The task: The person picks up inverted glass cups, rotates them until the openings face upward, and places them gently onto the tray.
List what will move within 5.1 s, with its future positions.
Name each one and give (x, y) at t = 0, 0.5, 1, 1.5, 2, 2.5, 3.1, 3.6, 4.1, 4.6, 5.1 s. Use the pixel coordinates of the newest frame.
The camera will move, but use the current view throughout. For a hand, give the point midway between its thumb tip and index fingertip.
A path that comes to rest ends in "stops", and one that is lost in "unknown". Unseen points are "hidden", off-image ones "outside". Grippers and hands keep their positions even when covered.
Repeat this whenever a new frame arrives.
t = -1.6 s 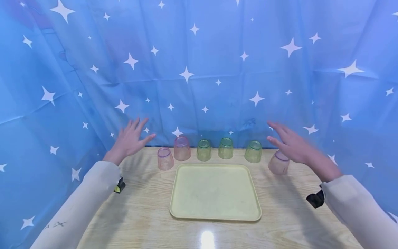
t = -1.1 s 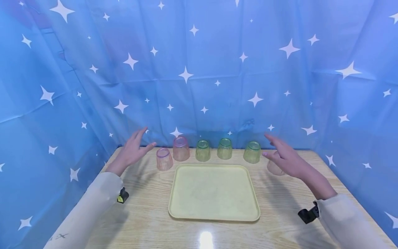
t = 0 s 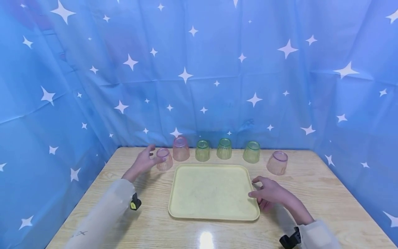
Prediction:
small pink glass cup: (164, 160) (165, 159) (165, 159) (165, 155) (165, 153) (168, 154) (174, 157) (178, 156) (183, 156) (191, 157) (195, 157)
left hand: (164, 151) (170, 152) (170, 154) (170, 149) (172, 147) (174, 148) (177, 151) (181, 152) (184, 151) (191, 152) (195, 154)

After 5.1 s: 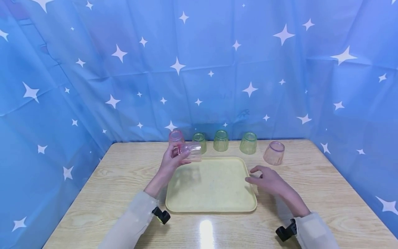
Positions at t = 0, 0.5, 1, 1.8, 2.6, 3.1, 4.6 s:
small pink glass cup: (190, 151) (195, 153) (200, 151) (205, 153) (210, 151) (218, 151) (235, 156)
left hand: (191, 148) (196, 150) (201, 148) (206, 149) (196, 151) (179, 161) (175, 177)
right hand: (253, 175) (240, 162) (220, 157) (217, 152) (224, 148) (231, 148) (240, 153)

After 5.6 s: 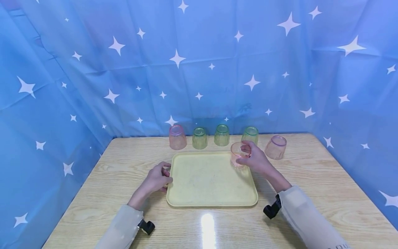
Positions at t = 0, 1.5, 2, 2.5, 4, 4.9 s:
right hand: (244, 150) (249, 153) (258, 151) (273, 141) (281, 139) (282, 137)

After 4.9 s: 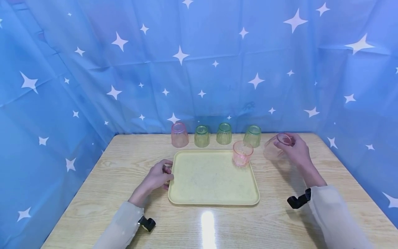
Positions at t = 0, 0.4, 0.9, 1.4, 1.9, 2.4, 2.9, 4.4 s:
pale pink glass cup: (277, 147) (276, 146) (274, 144) (272, 143) (264, 141) (254, 142) (241, 148) (218, 159)
left hand: (178, 170) (178, 170) (178, 170) (178, 171) (178, 170) (178, 171) (178, 171) (206, 167)
right hand: (285, 137) (287, 137) (285, 136) (286, 135) (279, 134) (268, 138) (255, 143) (233, 155)

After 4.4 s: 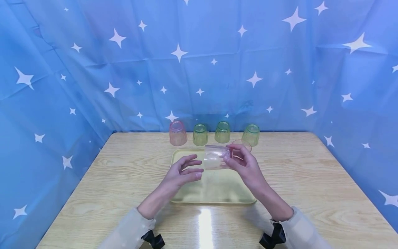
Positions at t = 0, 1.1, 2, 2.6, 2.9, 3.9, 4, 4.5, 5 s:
pale pink glass cup: (216, 157) (205, 161) (190, 151) (189, 151) (197, 149) (219, 151) stops
left hand: (204, 165) (199, 163) (185, 153) (186, 151) (199, 147) (222, 148) (223, 148) stops
right hand: (231, 153) (227, 156) (259, 153) (254, 172) stops

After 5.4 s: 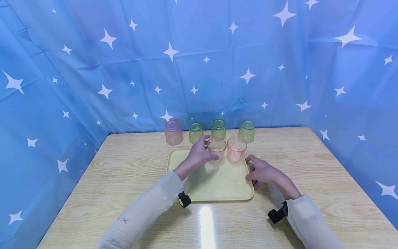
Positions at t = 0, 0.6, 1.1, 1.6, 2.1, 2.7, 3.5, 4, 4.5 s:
tall pink glass cup: (173, 133) (173, 133) (173, 133) (175, 133) (174, 133) (173, 132) (178, 134) (182, 138) (188, 143)
left hand: (219, 146) (204, 132) (175, 122) (175, 123) (179, 125) (176, 124) (180, 126) (182, 130) (183, 137)

